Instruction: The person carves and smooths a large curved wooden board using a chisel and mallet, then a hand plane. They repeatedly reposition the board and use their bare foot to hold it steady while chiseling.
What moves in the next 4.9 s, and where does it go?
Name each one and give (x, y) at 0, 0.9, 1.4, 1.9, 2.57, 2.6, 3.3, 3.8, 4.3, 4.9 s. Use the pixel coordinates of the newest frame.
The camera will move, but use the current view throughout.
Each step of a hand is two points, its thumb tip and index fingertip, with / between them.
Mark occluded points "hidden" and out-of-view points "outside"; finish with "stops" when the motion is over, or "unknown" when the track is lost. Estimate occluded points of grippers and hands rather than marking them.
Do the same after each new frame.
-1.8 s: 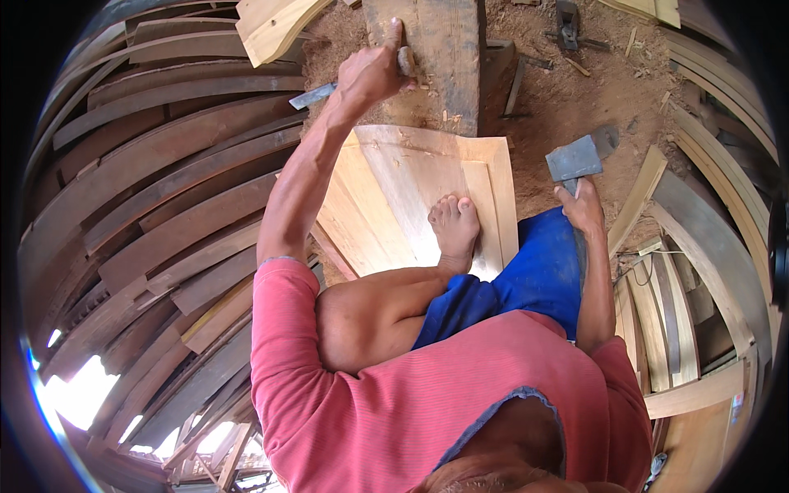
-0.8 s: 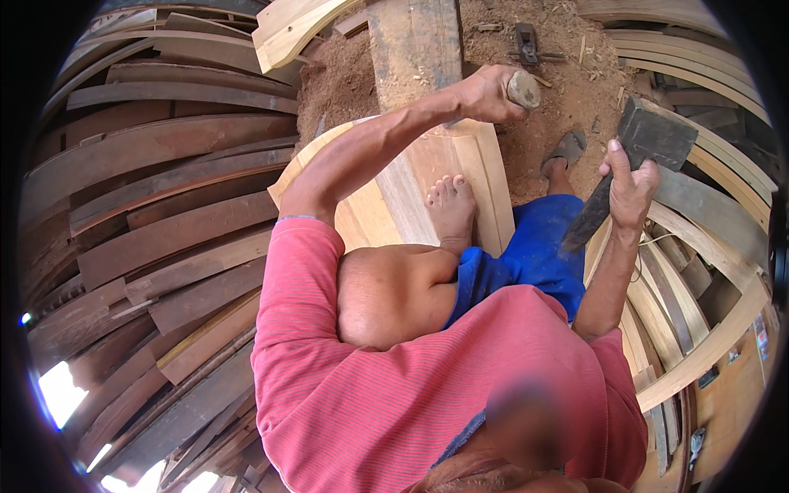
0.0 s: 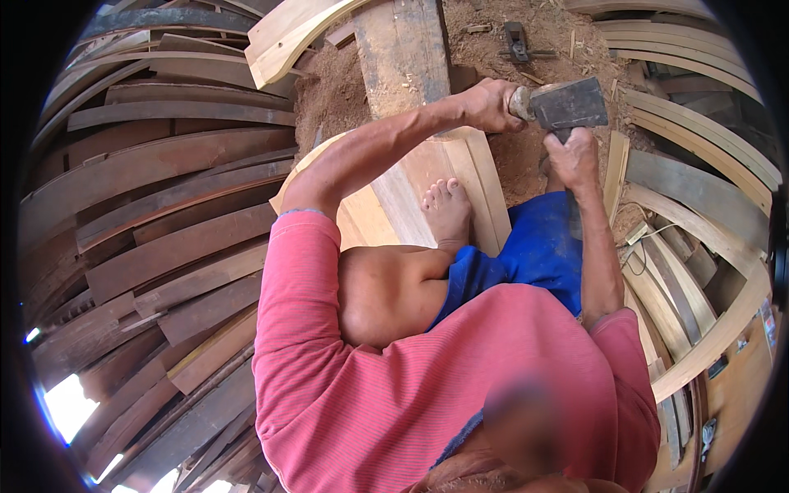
wooden-handled chisel: (496, 111) (473, 105) (478, 117) (479, 109) (371, 120) (369, 120) (506, 92) (507, 113) (531, 148) (549, 177)
dark square-headed mallet: (570, 120) (618, 146) (558, 120) (586, 139) (569, 148) (571, 149) (607, 147) (584, 127) (545, 130) (554, 153)
left hand: (522, 126)/(523, 107) (510, 112)/(507, 97) (505, 131)/(511, 112) (510, 123)/(510, 107) (420, 127)/(410, 98) (419, 127)/(409, 98) (547, 102)/(544, 86) (536, 131)/(538, 114) (550, 206)/(558, 196) (432, 160)/(362, 138)
right hand: (550, 127)/(557, 145) (588, 129)/(588, 133) (542, 132)/(547, 140) (559, 135)/(562, 145) (552, 156)/(557, 161) (553, 157)/(559, 162) (590, 139)/(589, 138) (565, 142)/(568, 143) (538, 138)/(528, 138) (549, 160)/(549, 161)

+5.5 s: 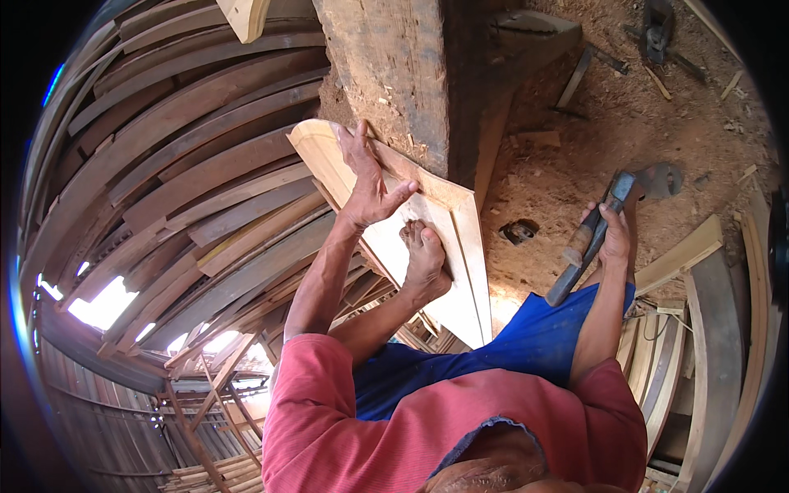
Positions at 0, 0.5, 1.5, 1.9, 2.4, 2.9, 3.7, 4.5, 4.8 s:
wooden-handled chisel: (589, 226) (605, 202) hidden hidden hidden hidden hidden hidden hidden
dark square-headed mallet: (608, 213) (628, 172) (619, 134) (619, 134) (619, 134) (619, 134) hidden hidden hidden
hand plane with crossbar handle: (656, 33) (656, 33) (656, 33) (647, 87) (608, 189) (523, 34) (420, 198) (446, 213) (340, 137)
left hand: (419, 186)/(359, 122) (411, 158)/(371, 119) (390, 157)/(372, 124) (397, 158)/(374, 121) (415, 139)/(393, 107) (425, 140)/(383, 131) (392, 146)/(365, 148) (393, 158)/(365, 151) (388, 158)/(361, 150)
right hand: (602, 206)/(604, 202) (614, 164)/(618, 159) (667, 93)/(677, 86) (669, 51)/(678, 45) (635, 170)/(630, 183) (491, 129)/outside (455, 229)/(405, 151) (470, 221)/(410, 157) (366, 160)/(310, 117)

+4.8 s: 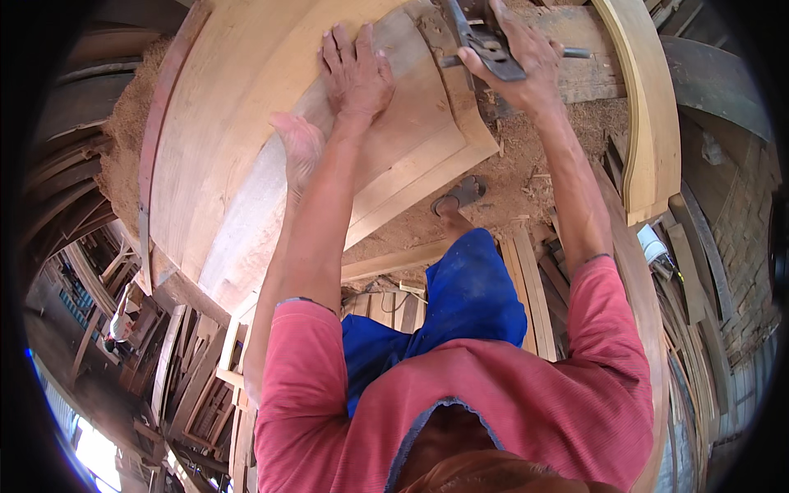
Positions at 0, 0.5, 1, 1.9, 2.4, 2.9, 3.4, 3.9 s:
hand plane with crossbar handle: (481, 37) (466, 69) (518, 57) (463, 96) (463, 51) (469, 72) (535, 61) (483, 140)
right hand: (463, 63)/(492, 7) (461, 112)/(484, 52) (491, 77)/(528, 27) (458, 132)/(479, 72) (460, 69)/(475, 24) (461, 96)/(481, 40) (511, 60)/(548, 19) (469, 151)/(490, 95)

